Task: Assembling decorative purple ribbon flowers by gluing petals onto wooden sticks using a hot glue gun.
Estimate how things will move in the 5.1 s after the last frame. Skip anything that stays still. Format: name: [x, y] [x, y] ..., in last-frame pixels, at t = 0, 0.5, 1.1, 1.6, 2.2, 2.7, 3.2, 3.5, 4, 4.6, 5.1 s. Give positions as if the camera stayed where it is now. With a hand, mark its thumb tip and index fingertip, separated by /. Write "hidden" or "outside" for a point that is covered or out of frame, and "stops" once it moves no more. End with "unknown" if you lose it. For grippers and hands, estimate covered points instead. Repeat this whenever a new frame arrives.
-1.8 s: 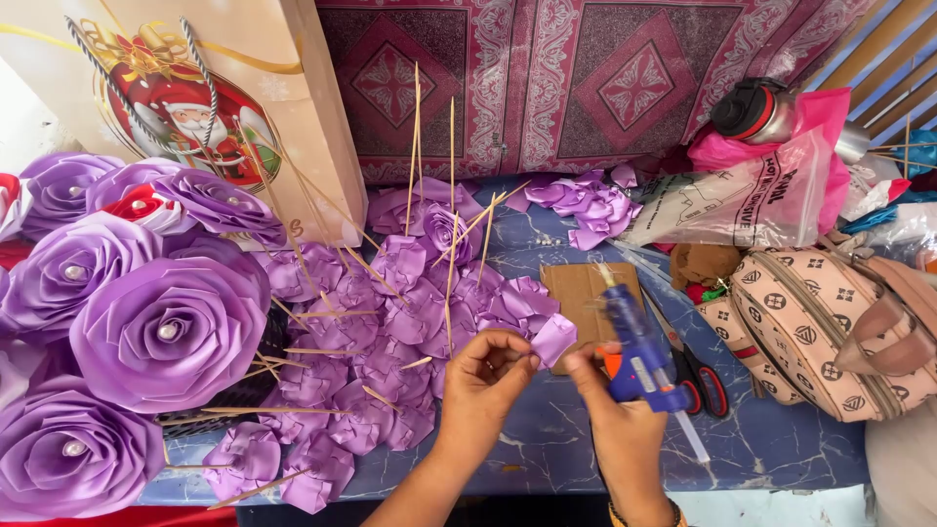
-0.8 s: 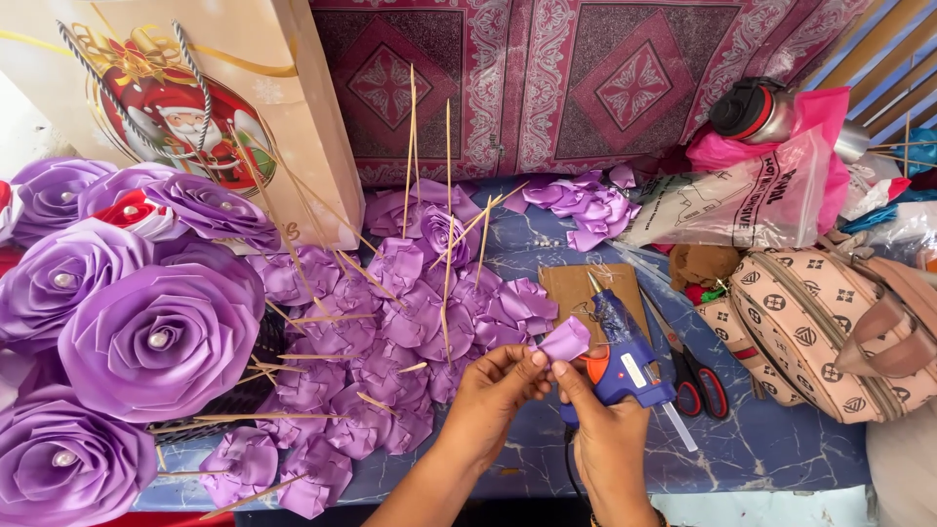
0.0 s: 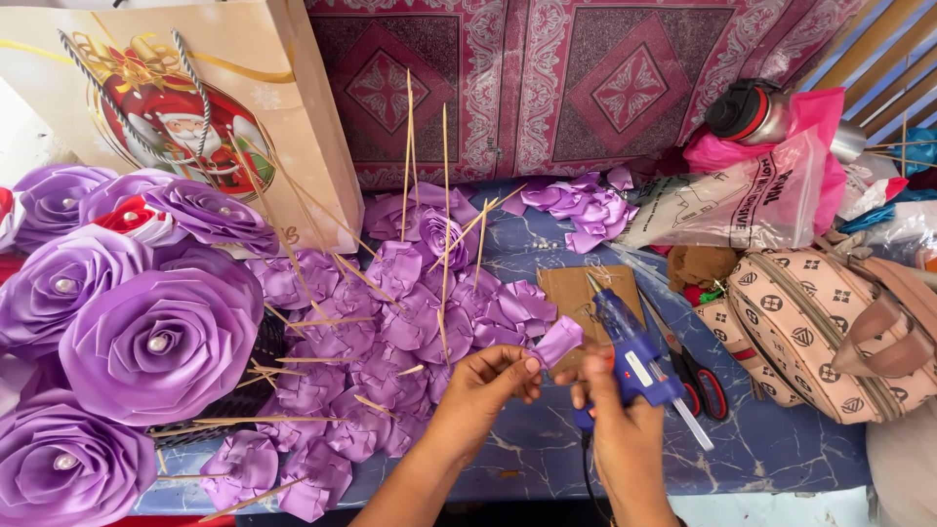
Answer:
blue hot glue gun: [632, 359] [650, 409] [613, 397] [609, 394] [655, 365] [615, 348] [595, 358] [590, 369] [612, 331] stops
purple ribbon petal: [558, 340] [538, 326] [541, 334] [546, 339] [538, 351] [565, 363] [542, 369] [525, 381] [564, 293] stops
left hand: [535, 364]/[538, 365] [518, 351]/[522, 354] [521, 358]/[524, 362] [523, 359]/[525, 358] [519, 364]/[519, 372] [486, 391]/[493, 400] [484, 405]/[487, 400] [516, 386]/[512, 376] [511, 352]/[522, 325] [514, 321]/[515, 313] [521, 367]/[516, 342]
right hand: [592, 357]/[582, 358] [671, 417]/[626, 431] [620, 387]/[598, 440] [620, 392]/[592, 432] [614, 372]/[613, 358] [583, 361]/[591, 358] [560, 372]/[572, 370] [552, 385]/[565, 378] [594, 337]/[607, 343] [594, 334]/[608, 356] [595, 335]/[607, 352]

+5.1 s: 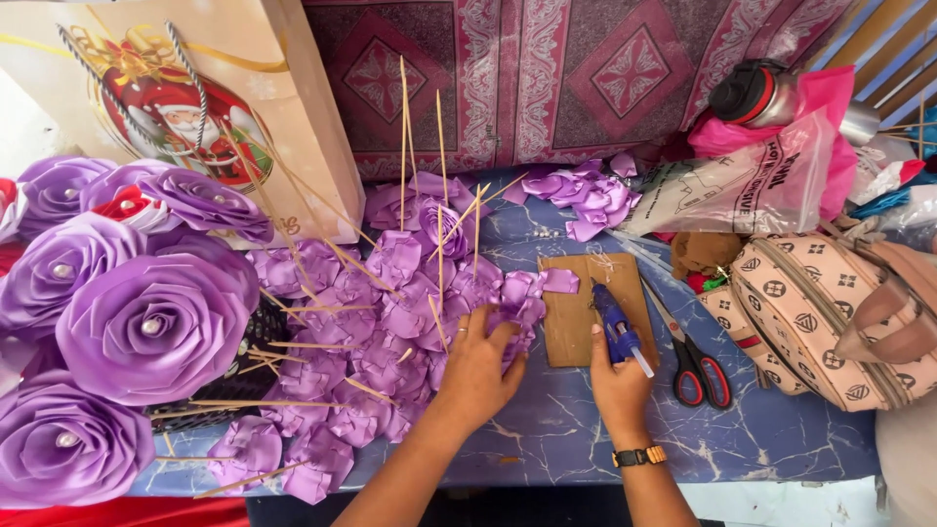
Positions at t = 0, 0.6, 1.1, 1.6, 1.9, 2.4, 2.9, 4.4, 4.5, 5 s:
blue hot glue gun: [615, 325] [613, 325] [611, 325] [608, 356] [607, 347] [641, 340] [600, 371] [588, 371] [597, 371] [610, 361]
purple ribbon petal: hidden hidden [505, 368] [521, 359] [547, 357] [519, 341] [529, 346] [530, 345] [527, 345] [540, 341]
left hand: [521, 357]/[516, 332] [523, 427]/[520, 400] [489, 389]/[485, 365] [497, 356]/[497, 349] [530, 373]/[521, 367] [511, 352]/[512, 348] [524, 358]/[528, 354] [529, 367]/[525, 353] [527, 365]/[524, 353] [526, 364]/[518, 350]
right hand: [596, 324]/[608, 342] [597, 328]/[610, 333] [594, 328]/[608, 333] [570, 367]/[573, 364] [566, 368]/[574, 356] [590, 358]/[604, 354] [549, 372]/[560, 360] [542, 374]/[560, 362] [544, 374]/[570, 352] [547, 367]/[573, 353]

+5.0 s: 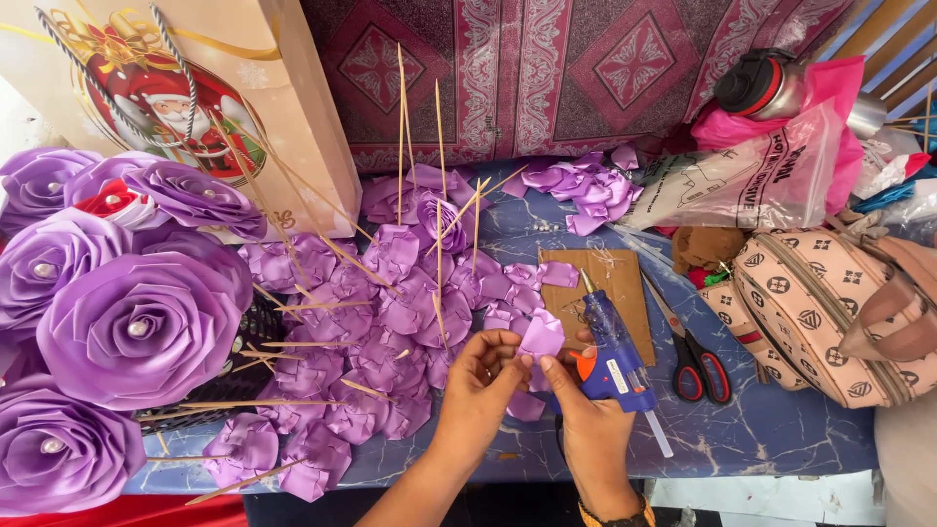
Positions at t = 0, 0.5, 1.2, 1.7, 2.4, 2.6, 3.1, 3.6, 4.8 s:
blue hot glue gun: [612, 356] [617, 373] [589, 373] [585, 368] [584, 368] [597, 372] [606, 393] [605, 393] [634, 308]
purple ribbon petal: [542, 335] [531, 325] [545, 336] [530, 336] [532, 341] [523, 335] [519, 339] [532, 343] [517, 367]
left hand: [528, 358]/[519, 344] [528, 352]/[530, 350] [537, 362]/[545, 357] [528, 358]/[533, 362] [525, 362]/[528, 365] [513, 350]/[517, 360] [505, 355]/[508, 358] [515, 361]/[517, 363] [502, 381]/[506, 377]
right hand: [549, 362]/[575, 347] [557, 370]/[585, 368] [552, 366]/[562, 359] [541, 366]/[557, 361] [538, 368]/[548, 359] [571, 376]/[569, 361] [602, 391]/[589, 423] [600, 396]/[596, 429] [614, 336]/[660, 318]

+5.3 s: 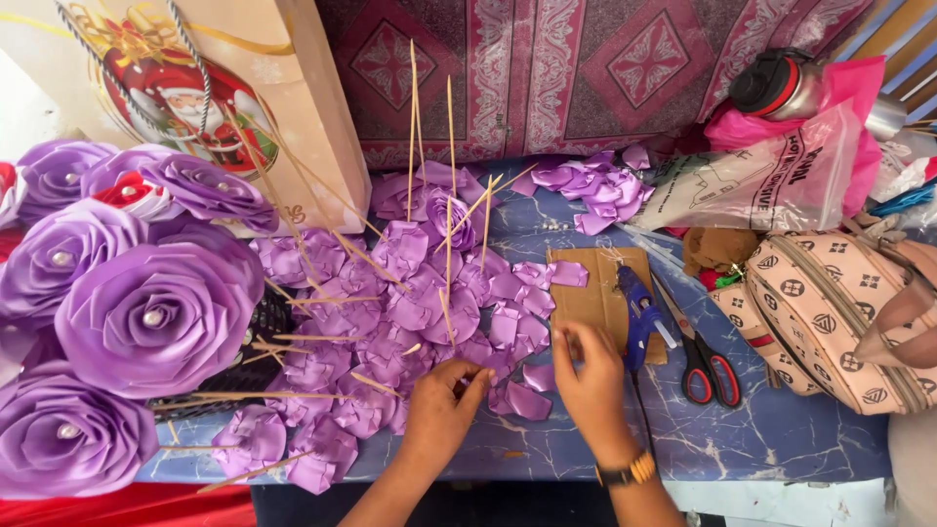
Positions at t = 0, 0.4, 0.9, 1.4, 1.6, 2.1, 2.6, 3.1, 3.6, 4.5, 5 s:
blue hot glue gun: [640, 315] [640, 315] [640, 315] [640, 315] [640, 315] [642, 310] [661, 352] [606, 380] [603, 385] [641, 315] [610, 307]
purple ribbon petal: [533, 275] [513, 277] [537, 354] [544, 366] [544, 369] [537, 366] [530, 351] [527, 349] [525, 355] [503, 380] [510, 384]
left hand: [490, 373]/[485, 386] [476, 372]/[477, 377] [538, 354]/[540, 327] [522, 348]/[533, 341] [528, 355]/[528, 345] [513, 356]/[513, 347] [501, 347]/[505, 335] [502, 348]/[507, 339] [501, 354]/[508, 342] [489, 362]/[489, 371] [501, 362]/[496, 383]
right hand: [558, 336]/[556, 330] [510, 286]/[506, 269] [551, 356]/[535, 330] [549, 368]/[550, 339] [551, 371]/[552, 342] [616, 340]/[666, 320] [661, 361]/[631, 365] [607, 384]/[584, 417] [599, 385]/[587, 431] [623, 321]/[637, 321] [632, 366]/[667, 355]

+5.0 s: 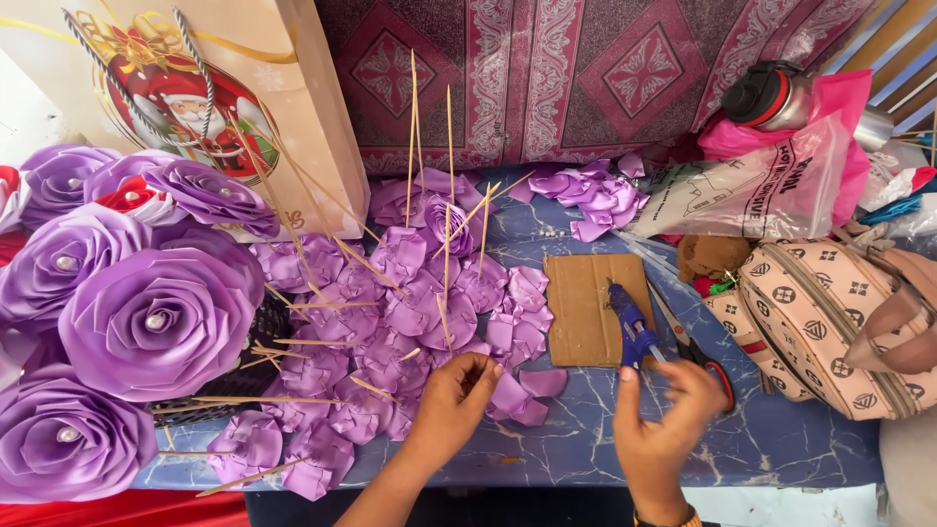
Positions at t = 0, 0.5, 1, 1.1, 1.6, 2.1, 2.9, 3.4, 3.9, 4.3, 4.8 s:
blue hot glue gun: [631, 325] [631, 325] [631, 325] [631, 325] [631, 325] [631, 325] [638, 369] [630, 331] stops
left hand: [498, 368]/[493, 390] [491, 376]/[491, 388] [499, 385]/[501, 392] [494, 389]/[497, 396] [496, 388]/[501, 390] [494, 372]/[501, 362] [574, 357]/[539, 369] [515, 399]/[519, 397] [479, 427]/[456, 446] [484, 430]/[464, 447] [453, 413]/[445, 369]
right hand: [627, 372]/[662, 362] [587, 330]/[589, 329] [546, 305]/[544, 297] [524, 303]/[536, 291] [605, 221]/[602, 209] [653, 356]/[652, 321] [626, 378]/[604, 400] [610, 339]/[624, 345] [627, 394]/[650, 402] [480, 322]/[468, 302] [464, 329]/[448, 310]

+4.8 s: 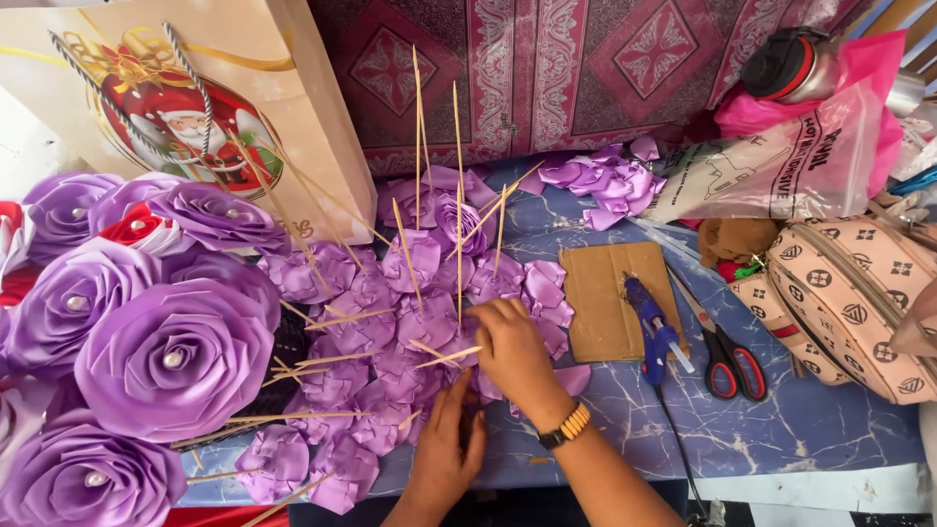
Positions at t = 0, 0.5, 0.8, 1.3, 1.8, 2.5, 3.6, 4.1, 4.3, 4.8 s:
blue hot glue gun: [651, 324] [651, 324] [651, 324] [651, 324] [651, 324] [651, 324] [645, 322] [621, 364] [611, 362] [599, 385]
thin wooden stick: hidden hidden [486, 301] [605, 332] [577, 340] [563, 331] stops
purple ribbon petal: [496, 368] [496, 368] [496, 368] [496, 368] [496, 368] [518, 374] [539, 356] [542, 337] [544, 340] [543, 331]
left hand: [478, 416]/[467, 372] [478, 415]/[469, 368] [480, 414]/[469, 367] [485, 406]/[468, 356] [504, 389]/[491, 348] [511, 383]/[519, 368] [528, 361]/[525, 359] [531, 343]/[527, 343] [529, 345]/[528, 346] [530, 336]/[530, 336]
right hand: [484, 330]/[466, 311] [472, 300]/[475, 299] [519, 308]/[517, 308] [683, 406]/[690, 404] [611, 428]/[620, 435] [602, 392]/[586, 418] [628, 340]/[644, 334] [619, 376]/[628, 379] [606, 372]/[614, 378] [591, 397]/[611, 421]

